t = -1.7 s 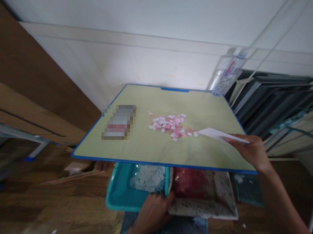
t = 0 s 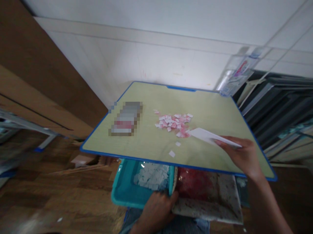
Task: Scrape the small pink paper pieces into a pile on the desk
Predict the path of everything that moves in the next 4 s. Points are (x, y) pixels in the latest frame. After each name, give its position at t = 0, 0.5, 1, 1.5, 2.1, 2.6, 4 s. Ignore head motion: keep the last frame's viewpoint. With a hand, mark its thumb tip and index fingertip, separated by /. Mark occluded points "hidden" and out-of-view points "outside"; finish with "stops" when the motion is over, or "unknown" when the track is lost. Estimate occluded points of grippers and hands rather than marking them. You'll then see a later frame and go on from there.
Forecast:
white plastic scraper: (213, 138) (219, 143) (205, 152) (203, 145) (178, 157) (208, 150) (227, 140)
small white paper square: (172, 154) (172, 154) (172, 154) (172, 154) (155, 162) hidden hidden
right hand: (217, 143)/(213, 141) (223, 146)/(220, 145) (208, 156)/(204, 156) (207, 149)/(205, 150) (182, 160)/(177, 161) (209, 154)/(202, 150) (231, 145)/(227, 142)

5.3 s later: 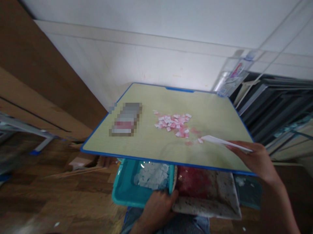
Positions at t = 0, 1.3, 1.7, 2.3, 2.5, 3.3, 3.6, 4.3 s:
white plastic scraper: (226, 144) (240, 152) (238, 153) (195, 153) (172, 152) (193, 144) (226, 133) (211, 131)
small white paper square: (201, 140) (206, 150) (210, 148) (173, 152) (153, 153) hidden hidden hidden
right hand: (229, 149)/(225, 146) (244, 159)/(243, 155) (242, 159)/(239, 156) (196, 157)/(190, 155) (176, 154)/(171, 154) (198, 148)/(195, 147) (230, 137)/(229, 135) (214, 133)/(211, 131)

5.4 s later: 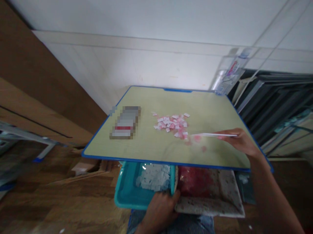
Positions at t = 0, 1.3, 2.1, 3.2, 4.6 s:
white plastic scraper: (217, 135) (215, 140) (211, 153) (231, 153) (206, 140)
right hand: (219, 138)/(214, 136) (218, 142)/(211, 141) (221, 154)/(211, 153) (235, 159)/(228, 154) (210, 145)/(203, 142)

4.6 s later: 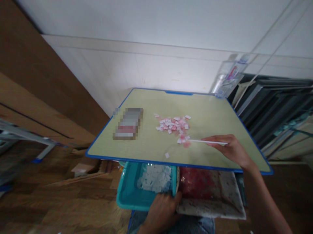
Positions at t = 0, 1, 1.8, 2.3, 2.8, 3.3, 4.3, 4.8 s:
white plastic scraper: (208, 142) (222, 155) (213, 148) (224, 157) (209, 150) (215, 157) (191, 152) (195, 155)
right hand: (211, 146)/(204, 144) (228, 158)/(219, 157) (215, 151)/(207, 149) (228, 162)/(220, 160) (214, 154)/(206, 152) (222, 160)/(212, 158) (197, 157)/(186, 153) (201, 159)/(191, 156)

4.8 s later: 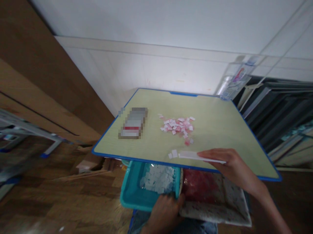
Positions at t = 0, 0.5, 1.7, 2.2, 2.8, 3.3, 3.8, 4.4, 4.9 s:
white plastic scraper: (201, 157) (206, 158) (209, 147) (214, 143) (222, 145) (218, 140) (213, 138) (239, 150) (208, 158)
small white paper square: hidden hidden hidden (192, 142) (192, 141) (192, 141) (192, 141) (213, 147) (183, 161)
right hand: (206, 161)/(196, 157) (209, 159)/(208, 163) (211, 152)/(207, 150) (219, 147)/(215, 145) (224, 147)/(220, 147) (223, 145)/(219, 144) (217, 141)/(214, 140) (245, 154)/(241, 153) (210, 162)/(206, 164)

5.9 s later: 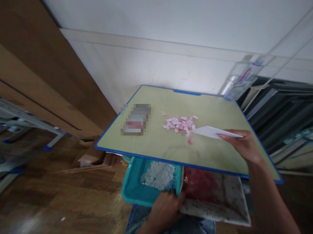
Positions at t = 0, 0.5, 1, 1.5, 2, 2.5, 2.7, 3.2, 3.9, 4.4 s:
white plastic scraper: (216, 133) (214, 131) (216, 137) (215, 139) (206, 149) (225, 133) (213, 139) (215, 156) (241, 147) (208, 119)
right hand: (219, 138)/(216, 136) (220, 136)/(216, 134) (219, 139)/(216, 137) (220, 143)/(214, 140) (218, 151)/(209, 151) (230, 132)/(226, 132) (219, 139)/(215, 138) (221, 158)/(219, 159) (248, 151)/(246, 151) (213, 121)/(212, 123)

